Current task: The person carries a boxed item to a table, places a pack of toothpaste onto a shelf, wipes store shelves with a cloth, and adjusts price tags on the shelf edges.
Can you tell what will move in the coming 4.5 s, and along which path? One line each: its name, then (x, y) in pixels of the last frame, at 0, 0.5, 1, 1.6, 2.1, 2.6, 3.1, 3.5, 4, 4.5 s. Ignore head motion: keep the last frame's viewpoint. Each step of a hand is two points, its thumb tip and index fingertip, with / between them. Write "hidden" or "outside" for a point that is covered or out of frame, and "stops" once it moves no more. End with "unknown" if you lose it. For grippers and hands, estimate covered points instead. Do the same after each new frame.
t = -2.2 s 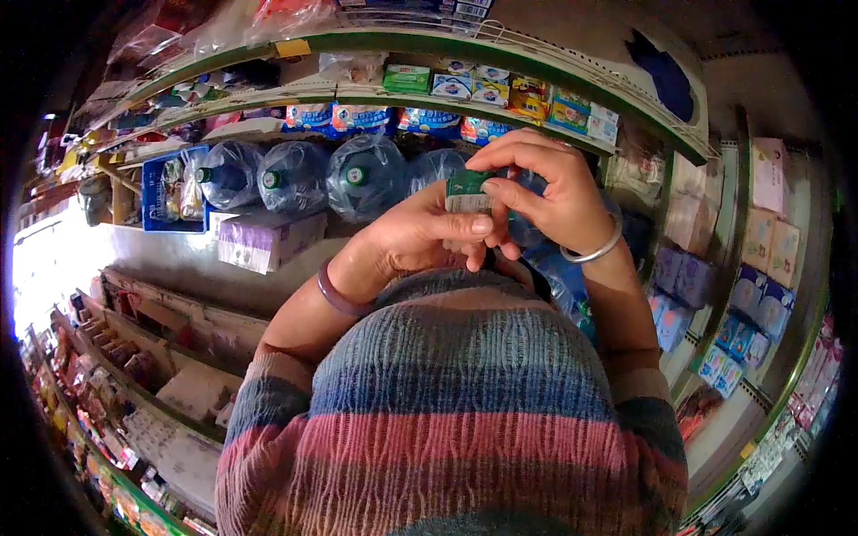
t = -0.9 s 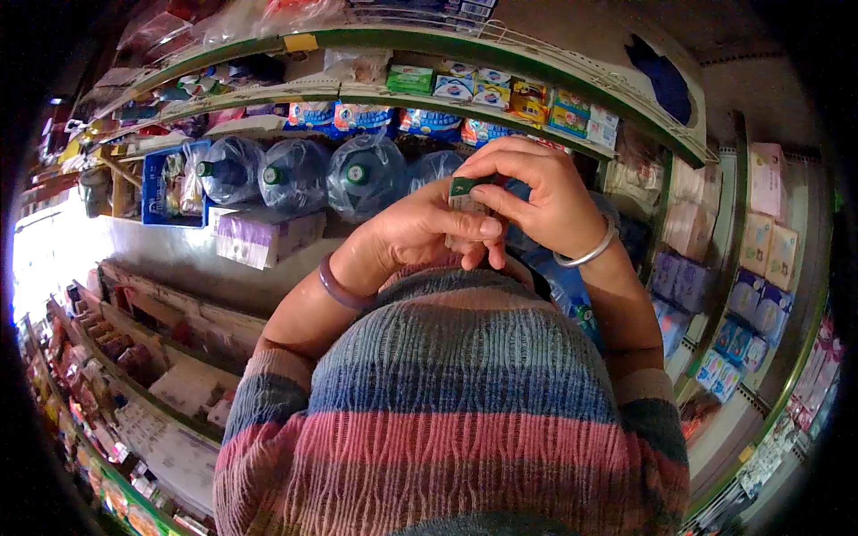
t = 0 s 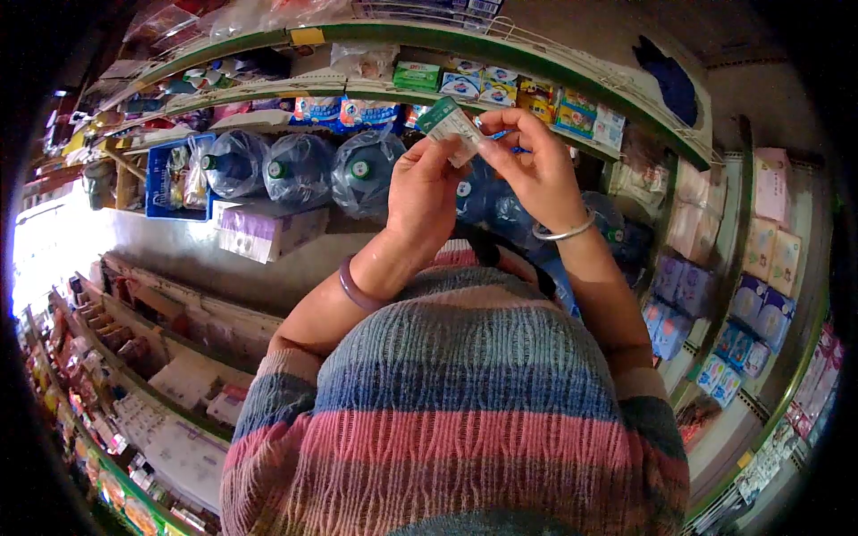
green and white price tag: (452, 130) (478, 140) (473, 134) (473, 118) (494, 56) (465, 29) (423, 36) (416, 43) (425, 43) (414, 30)
left hand: (451, 137)/(461, 133) (464, 148)/(473, 141) (463, 141)/(474, 132) (464, 124)/(476, 122) (422, 35)/(431, 41) (426, 34)/(433, 38) (428, 58)/(434, 51) (424, 46)/(423, 43) (426, 47)/(427, 41) (392, 39)/(394, 40)
right hand: (482, 145)/(485, 120) (506, 140)/(488, 120) (500, 137)/(477, 112) (496, 116)/(486, 104) (514, 59)/(517, 53) (479, 36)/(484, 31) (431, 33)/(431, 31) (436, 41)/(433, 41) (438, 40)/(435, 39) (434, 31)/(433, 29)

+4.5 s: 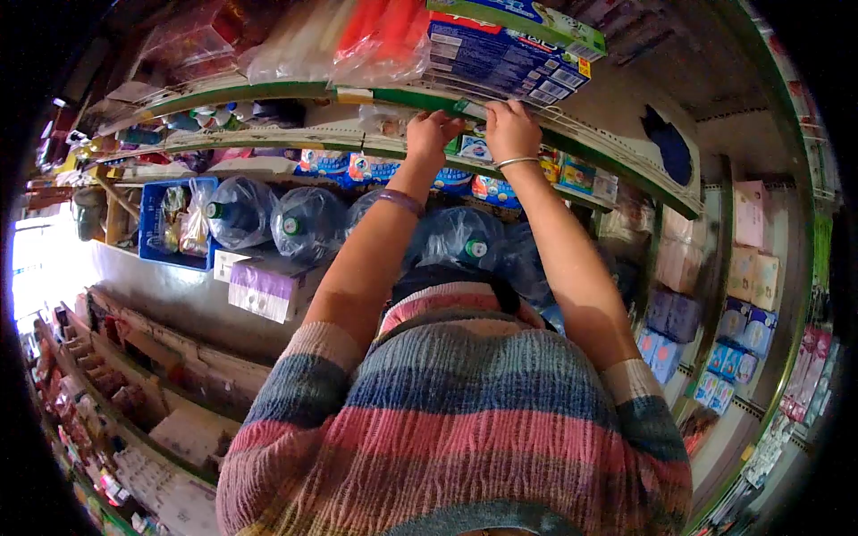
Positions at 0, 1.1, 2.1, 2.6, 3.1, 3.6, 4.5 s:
green and white price tag: (472, 109) (449, 107) stops
dark blue cloth: (668, 145) (668, 145) (691, 149) (567, 142) (682, 213) (652, 245) (465, 287)
left hand: (443, 111)/(442, 112) (441, 101)/(450, 109) (457, 116)/(456, 121) (476, 154)/(479, 152) (519, 136)/(520, 133) (582, 204)/(577, 208) (427, 262)/(423, 249)
right hand: (490, 111)/(488, 109) (506, 144)/(507, 124) (697, 146)/(706, 140) (537, 153)/(530, 139) (674, 221)/(688, 214) (649, 247)/(648, 234) (461, 266)/(456, 229)

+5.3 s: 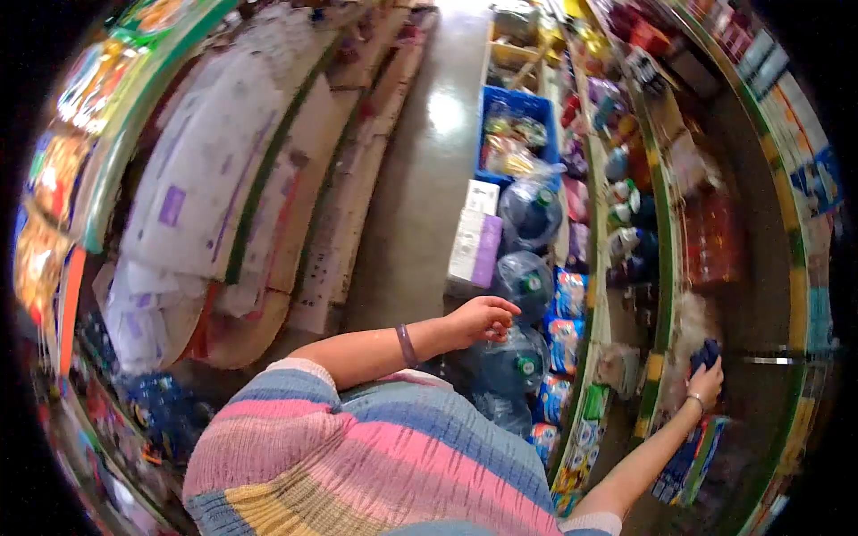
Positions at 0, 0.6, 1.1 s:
dark blue cloth: (705, 355) (681, 289) hidden
left hand: (508, 316)/(515, 313) (396, 184)/(403, 184) (368, 88)/(373, 88)
right hand: (705, 364)/(720, 357) (470, 206)/(473, 193) (396, 99)/(396, 94)

